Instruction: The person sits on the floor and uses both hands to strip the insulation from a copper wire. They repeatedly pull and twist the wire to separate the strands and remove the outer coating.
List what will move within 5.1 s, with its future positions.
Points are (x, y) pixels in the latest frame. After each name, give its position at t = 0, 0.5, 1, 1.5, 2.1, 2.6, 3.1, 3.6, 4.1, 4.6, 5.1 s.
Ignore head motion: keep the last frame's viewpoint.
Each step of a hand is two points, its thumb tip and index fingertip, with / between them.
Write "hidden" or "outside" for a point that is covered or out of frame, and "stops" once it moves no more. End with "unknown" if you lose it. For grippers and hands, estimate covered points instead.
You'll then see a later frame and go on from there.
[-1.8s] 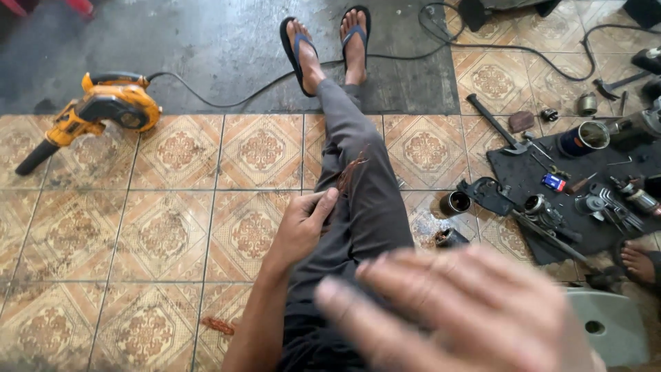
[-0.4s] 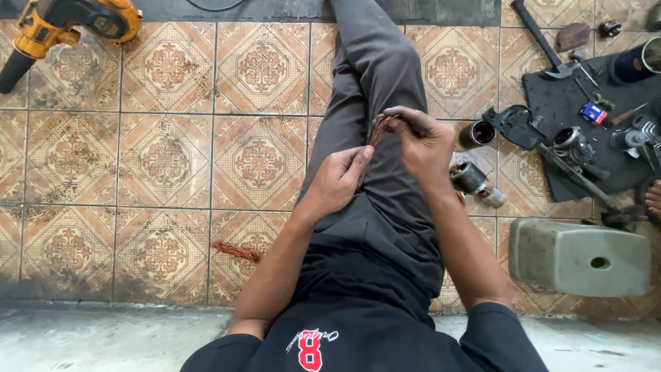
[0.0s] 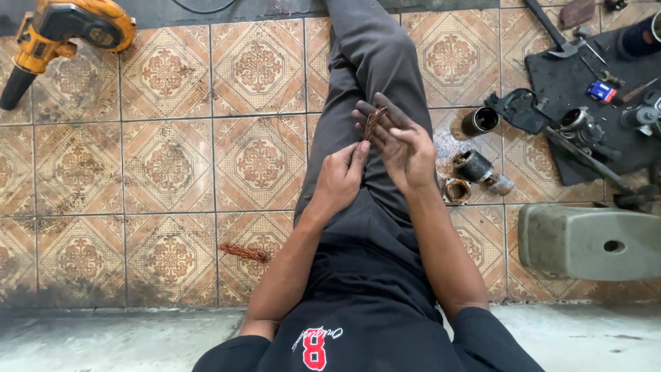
copper wire bundle: (369, 128) (376, 139) (378, 141) (379, 139) (345, 152) (361, 131) (352, 130) (359, 119) (368, 122) (336, 145) (346, 135)
left hand: (363, 141)/(361, 169) (373, 143)/(369, 160) (373, 149)/(370, 160) (355, 146)/(351, 172) (343, 141)/(336, 165) (315, 135)/(319, 147) (327, 114)/(346, 102) (353, 115)/(365, 101) (374, 129)/(373, 108) (277, 109)/(315, 139) (337, 133)/(344, 108)
right hand: (390, 132)/(377, 96) (390, 121)/(370, 118) (389, 118)/(372, 127) (413, 110)/(405, 104) (350, 150)/(347, 143) (371, 135)/(363, 133) (361, 132)/(358, 121) (362, 128)/(359, 119) (373, 128)/(359, 130) (339, 147)/(338, 152) (350, 139)/(341, 146)

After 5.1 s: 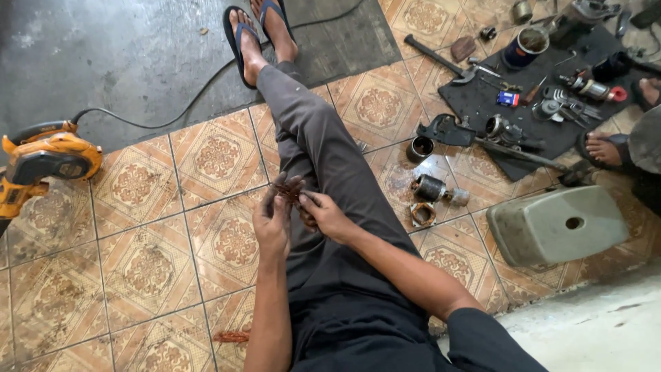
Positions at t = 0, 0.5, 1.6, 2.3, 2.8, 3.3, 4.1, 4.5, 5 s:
copper wire bundle: (292, 195) (290, 195) (281, 218) (282, 218) (290, 209) (315, 217) (293, 191) (300, 181) (308, 186)
left hand: (281, 197)/(282, 174) (283, 188)/(287, 184) (264, 189)/(263, 217) (261, 183)/(255, 214) (259, 191)/(268, 204) (327, 219)/(321, 221) (293, 198)/(292, 219) (299, 192)/(304, 205) (313, 193)/(311, 210)
right hand: (300, 197)/(294, 206) (297, 199)/(296, 213) (282, 221)/(286, 221) (290, 215)/(302, 235) (300, 214)/(310, 226) (317, 227)/(326, 226) (313, 199)/(307, 191) (316, 188)/(313, 180) (326, 183)/(324, 178)

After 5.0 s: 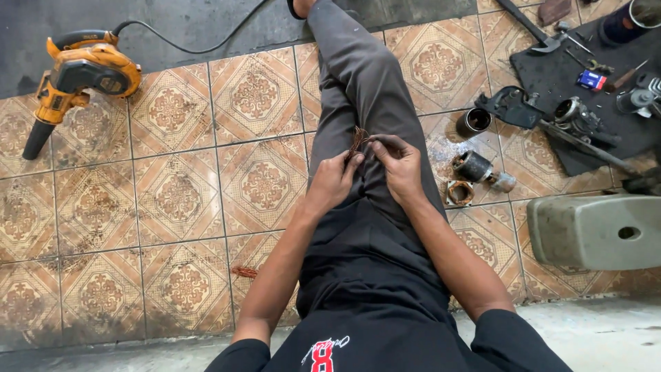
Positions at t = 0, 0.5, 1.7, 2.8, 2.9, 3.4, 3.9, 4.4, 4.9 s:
copper wire bundle: (356, 143) (369, 145) (387, 169) (383, 168) (381, 167) (355, 171) (333, 178) (376, 177) (402, 202)
left hand: (361, 151)/(354, 168) (366, 161)/(362, 186) (385, 170)/(383, 193) (383, 172)/(374, 193) (376, 174)/(367, 194) (357, 172)/(351, 189) (333, 196)/(317, 190) (355, 188)/(359, 170) (365, 174)/(376, 183)
right hand: (375, 142)/(374, 136) (381, 138)/(382, 134) (439, 128)/(416, 150) (420, 135)/(402, 144) (427, 136)/(408, 143) (346, 189)/(337, 152) (338, 188)/(321, 157) (386, 190)/(379, 174) (414, 216)/(406, 203)

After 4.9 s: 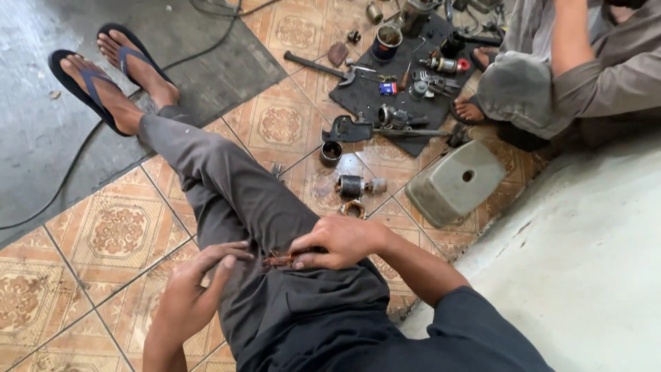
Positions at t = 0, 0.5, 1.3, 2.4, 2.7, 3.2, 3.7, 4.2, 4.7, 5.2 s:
copper wire bundle: (283, 259) (282, 249) (257, 252) (258, 275) (259, 270) (230, 256) (214, 270) (230, 249) (224, 266) (244, 246)
left hand: (232, 259)/(249, 259) (138, 268)/(161, 262) (184, 306)/(190, 331) (258, 297)/(265, 303) (252, 282)/(266, 283) (206, 261)/(217, 249) (209, 262)/(209, 244) (206, 262)/(200, 232) (215, 261)/(220, 269) (275, 274)/(227, 236)
right hand: (297, 266)/(289, 258) (291, 262)/(291, 260) (266, 265)/(266, 255) (268, 277)/(258, 274) (272, 277)/(253, 268) (246, 268)/(224, 246) (228, 280)/(212, 257) (232, 266)/(223, 245) (225, 272)/(234, 287) (241, 262)/(233, 270)

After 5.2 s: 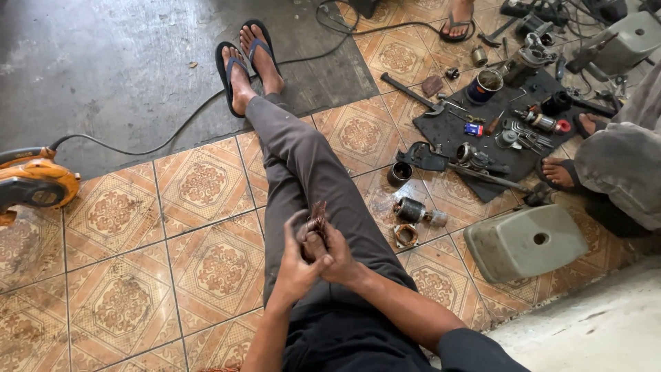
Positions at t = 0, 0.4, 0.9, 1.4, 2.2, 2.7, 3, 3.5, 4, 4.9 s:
copper wire bundle: (316, 221) (320, 225) (332, 211) (333, 247) (336, 249) (340, 250) (345, 246) (342, 246) (347, 243) (289, 240)
left hand: (338, 253)/(305, 208) (348, 282)/(332, 235) (329, 256)/(320, 266) (330, 255)/(321, 264) (335, 254)/(328, 267) (339, 250)/(334, 266) (341, 244)/(335, 268) (333, 241)/(329, 268) (335, 246)/(323, 264) (284, 240)/(279, 234)
right hand: (309, 234)/(299, 239) (312, 235)/(303, 246) (325, 217)/(321, 225) (339, 207)/(348, 236) (359, 197)/(358, 217) (361, 197)/(362, 221) (366, 193)/(361, 221) (374, 200)/(367, 228) (384, 193)/(371, 214) (298, 246)/(290, 238)

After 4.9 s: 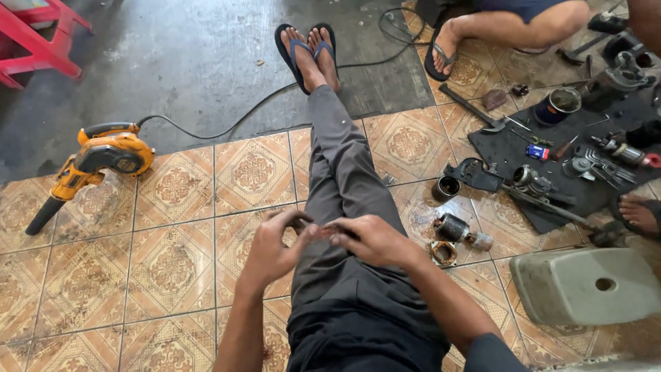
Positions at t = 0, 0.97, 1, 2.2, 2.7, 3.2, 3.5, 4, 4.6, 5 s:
copper wire bundle: (324, 231) (319, 203) (322, 206) (338, 226) (330, 223) (342, 235) (337, 237) (329, 225) (327, 232) (321, 225)
left hand: (320, 230)/(316, 224) (331, 194)/(325, 183) (337, 195)/(328, 184) (303, 189)/(315, 220) (276, 205)/(276, 165) (281, 198)/(331, 238) (282, 191)/(307, 222) (327, 207)/(320, 177) (271, 193)/(299, 214) (290, 190)/(308, 206)
right hand: (331, 238)/(325, 230) (334, 209)/(326, 219) (332, 212)/(326, 220) (352, 216)/(347, 245) (344, 217)/(350, 246) (347, 225)/(346, 257) (341, 220)/(342, 253) (335, 218)/(342, 249) stops

